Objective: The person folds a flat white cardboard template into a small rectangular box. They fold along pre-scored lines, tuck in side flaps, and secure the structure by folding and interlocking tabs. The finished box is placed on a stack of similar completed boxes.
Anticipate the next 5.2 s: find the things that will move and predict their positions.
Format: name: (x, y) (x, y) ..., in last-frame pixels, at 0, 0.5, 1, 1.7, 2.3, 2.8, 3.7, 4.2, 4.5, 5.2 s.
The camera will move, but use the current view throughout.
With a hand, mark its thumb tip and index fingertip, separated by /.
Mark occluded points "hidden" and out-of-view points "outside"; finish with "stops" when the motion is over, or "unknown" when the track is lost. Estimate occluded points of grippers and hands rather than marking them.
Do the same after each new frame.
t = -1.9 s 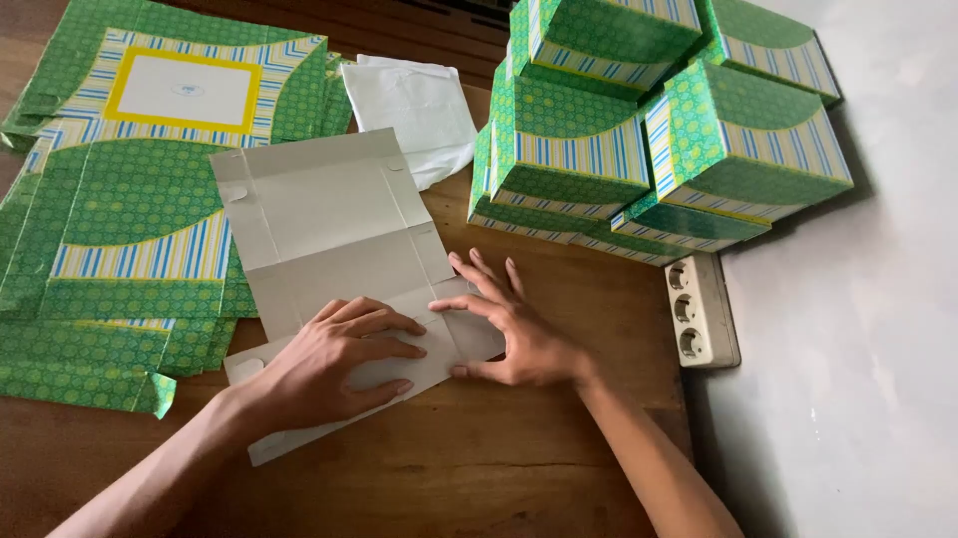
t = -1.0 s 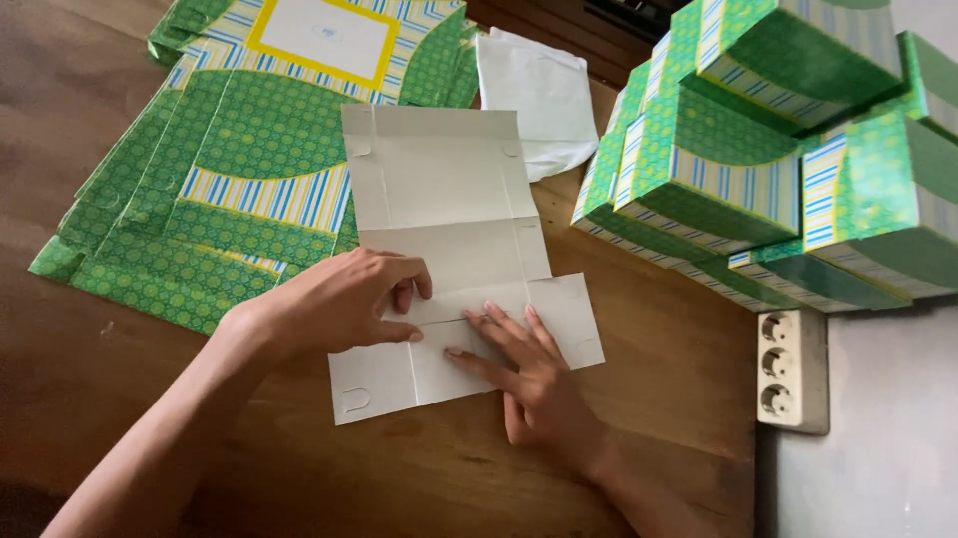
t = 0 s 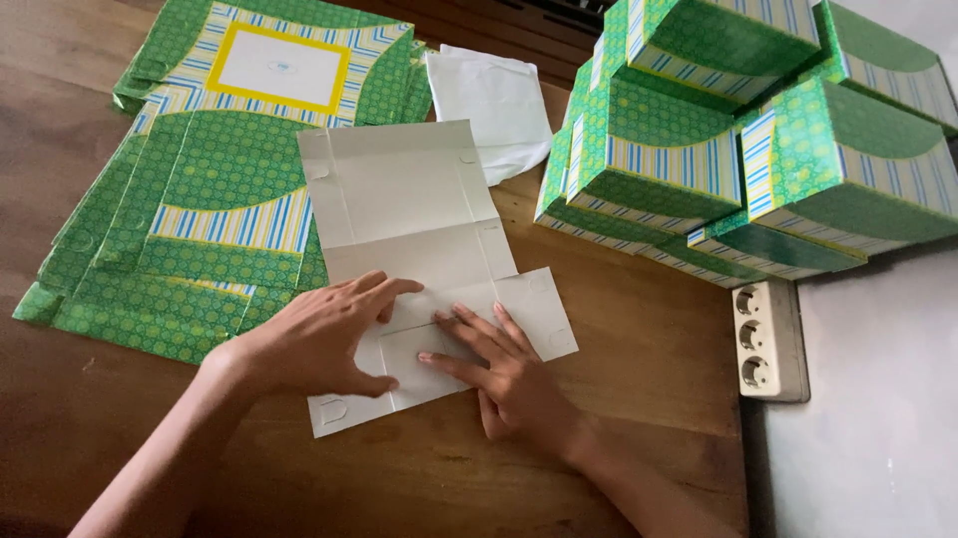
green and white cardboard box template: (419, 276) (419, 279) (421, 276) (423, 279) (423, 278) (427, 280) (433, 311) (428, 317) (424, 315) (420, 320)
left hand: (392, 391)/(421, 293) (376, 345)/(415, 294) (398, 391)/(423, 289) (397, 383)/(421, 268) (379, 353)/(413, 289) (404, 433)/(412, 317) (458, 431)/(408, 344) (490, 453)/(408, 389) (495, 442)/(429, 388) (374, 488)/(412, 457)
right hand: (491, 374)/(423, 362) (493, 377)/(425, 361) (493, 377)/(425, 363) (494, 377)/(425, 362) (489, 381)/(424, 363) (479, 379)/(426, 363) (488, 425)/(504, 313) (575, 360)/(571, 356) (586, 355)/(564, 352) (553, 324)/(546, 287)

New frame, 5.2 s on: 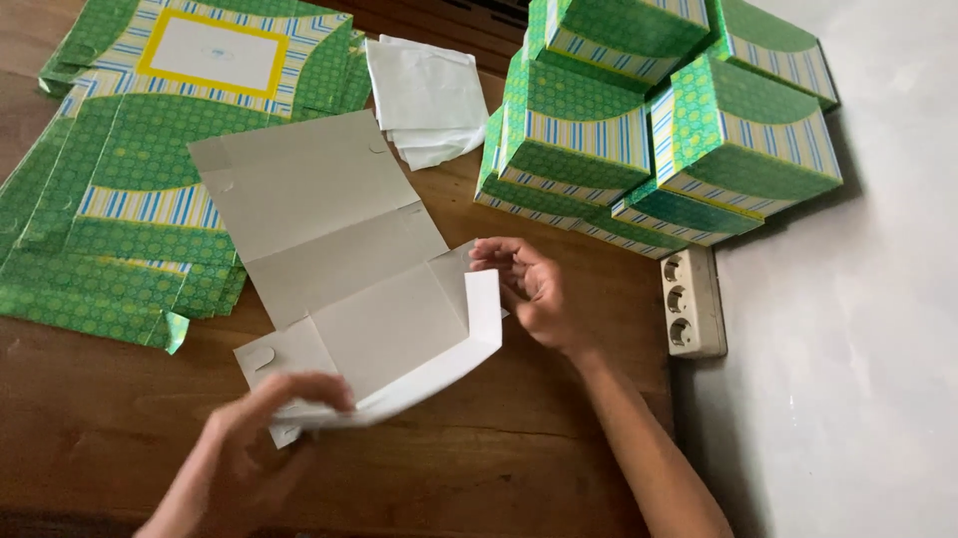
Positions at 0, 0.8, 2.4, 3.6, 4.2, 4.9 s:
green and white cardboard box template: (353, 284) (344, 285) (457, 387) (518, 406) (501, 398) (450, 398)
left hand: (311, 445)/(346, 410) (382, 375)/(431, 303) outside/(649, 482) (498, 463)/(529, 355) (494, 452)/(509, 364) (455, 319)/(462, 282)
right hand: (485, 287)/(478, 252) (466, 293)/(431, 278) outside (701, 473)/(687, 428) (625, 441)/(569, 375) (445, 440)/(468, 378)

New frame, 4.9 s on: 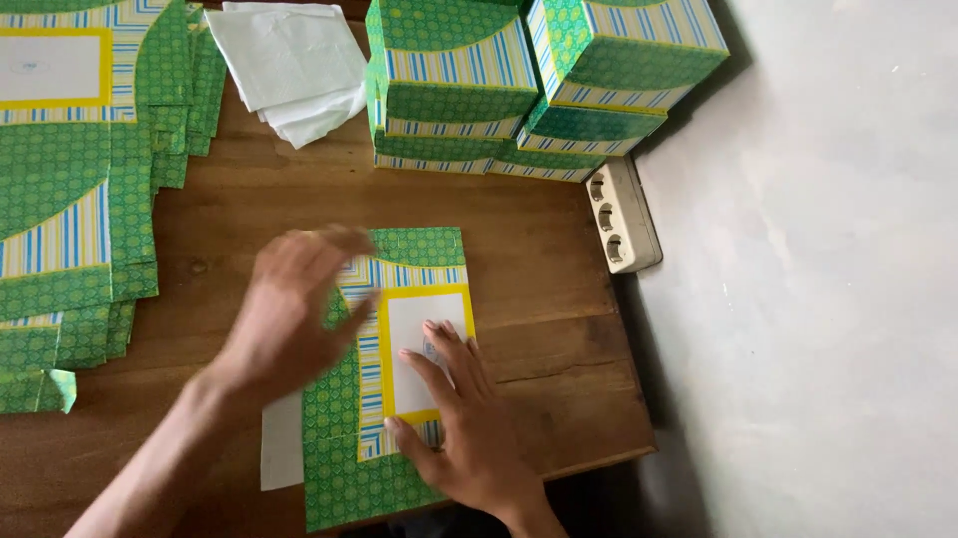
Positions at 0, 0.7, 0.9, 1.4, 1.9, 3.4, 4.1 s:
left hand: (374, 295)/(372, 255) (435, 422)/(428, 289) (435, 422)/(431, 289) (433, 425)/(434, 321) stops
right hand: (389, 419)/(402, 352) (486, 412)/(505, 349) (473, 394)/(502, 328) (462, 303)/(499, 242) (465, 332)/(499, 266) (463, 343)/(499, 276) (466, 393)/(498, 318)

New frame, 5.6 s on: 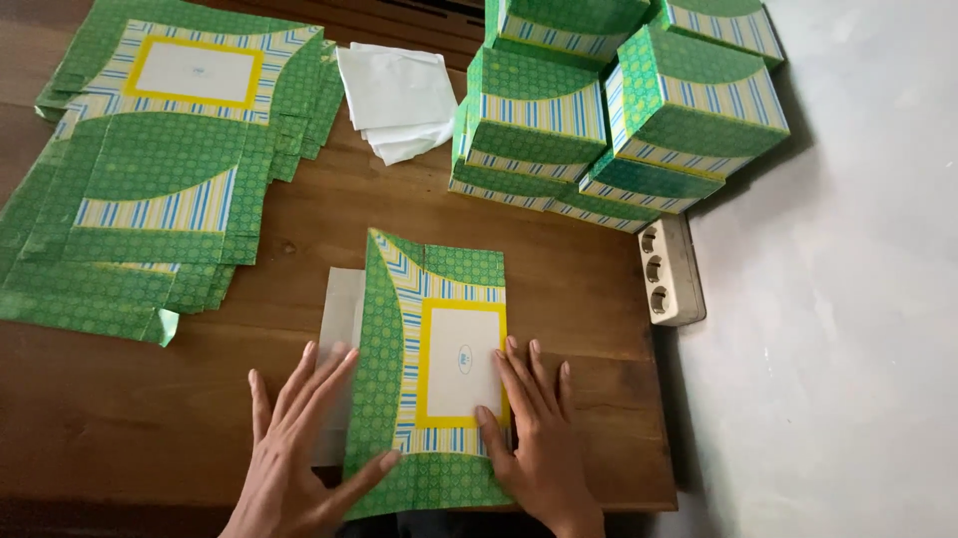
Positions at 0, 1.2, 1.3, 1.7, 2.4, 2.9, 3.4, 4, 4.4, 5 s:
green and white cardboard box template: (425, 377) (537, 375) (525, 373) (503, 372) (503, 371) (549, 374) (543, 379) stops
left hand: (397, 457)/(356, 350) (560, 451)/(554, 365) (482, 422)/(469, 345) (386, 452)/(328, 360) (333, 469)/(360, 361) (526, 448)/(537, 399) (460, 436)/(468, 400) (452, 414)/(464, 381) (449, 323)/(446, 274) (456, 366)/(451, 280)
right hand: (480, 409)/(495, 350) (739, 435)/(683, 384) (786, 466)/(728, 399) (523, 426)/(515, 387) (484, 406)/(482, 350) (656, 437)/(640, 401) (514, 412)/(517, 367) (468, 443)/(466, 383) (472, 438)/(470, 383) (471, 436)/(472, 378)

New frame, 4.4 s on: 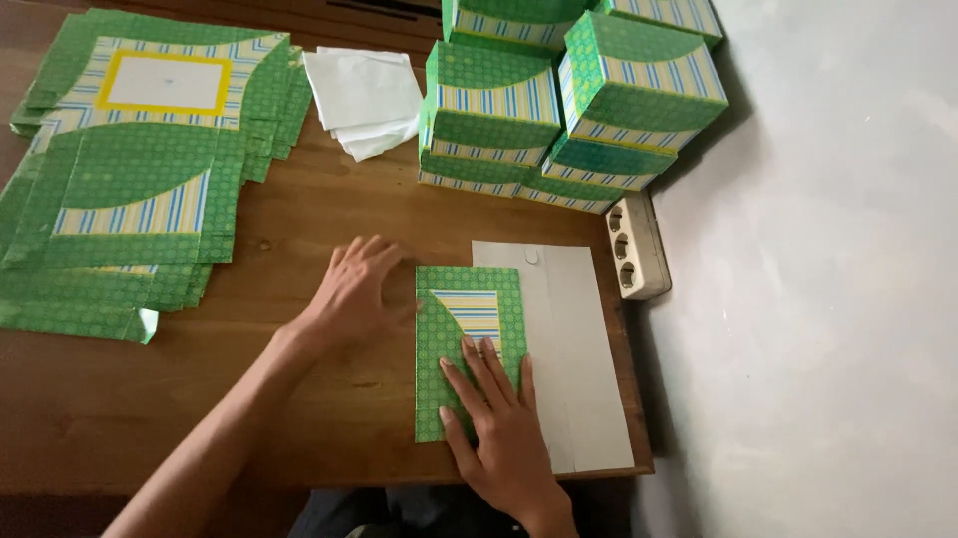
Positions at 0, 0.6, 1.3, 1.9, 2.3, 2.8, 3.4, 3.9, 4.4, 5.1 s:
green and white cardboard box template: (516, 356) (514, 354) (516, 355) (515, 355) (516, 354) (516, 355) (514, 359) (421, 351) (395, 360) (438, 368)
left hand: (421, 306)/(416, 260) (429, 347)/(419, 265) (427, 375)/(409, 288) (419, 279)/(414, 226) (426, 377)/(426, 263) (431, 353)/(424, 274) (434, 309)/(439, 269) (337, 300)/(334, 279) outside/(80, 251) (477, 435)/(476, 349)
right hand: (442, 409)/(440, 358) (441, 407)/(442, 354) (440, 407)/(441, 355) (440, 406)/(443, 354) (440, 406)/(443, 354) (441, 407)/(443, 355) (481, 378)/(502, 329) (426, 390)/(426, 341) (553, 348)/(536, 272) (645, 353)/(595, 341)

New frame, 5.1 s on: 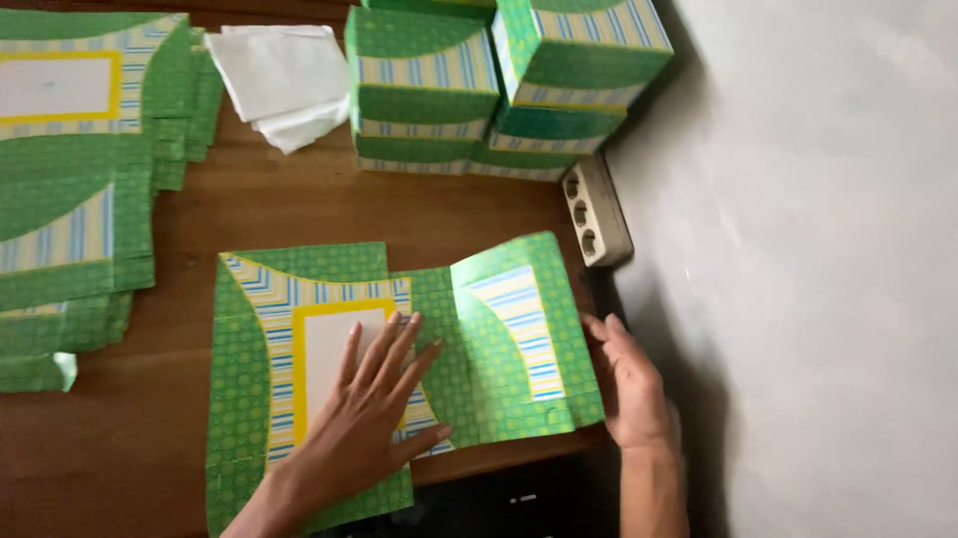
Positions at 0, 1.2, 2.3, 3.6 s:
green and white cardboard box template: (404, 366) (344, 384) stops
left hand: (454, 429)/(441, 342) (442, 396)/(431, 327) stops
right hand: (614, 321)/(564, 314) (454, 387)/(481, 322) (458, 359)/(489, 287) (448, 291)/(481, 235)

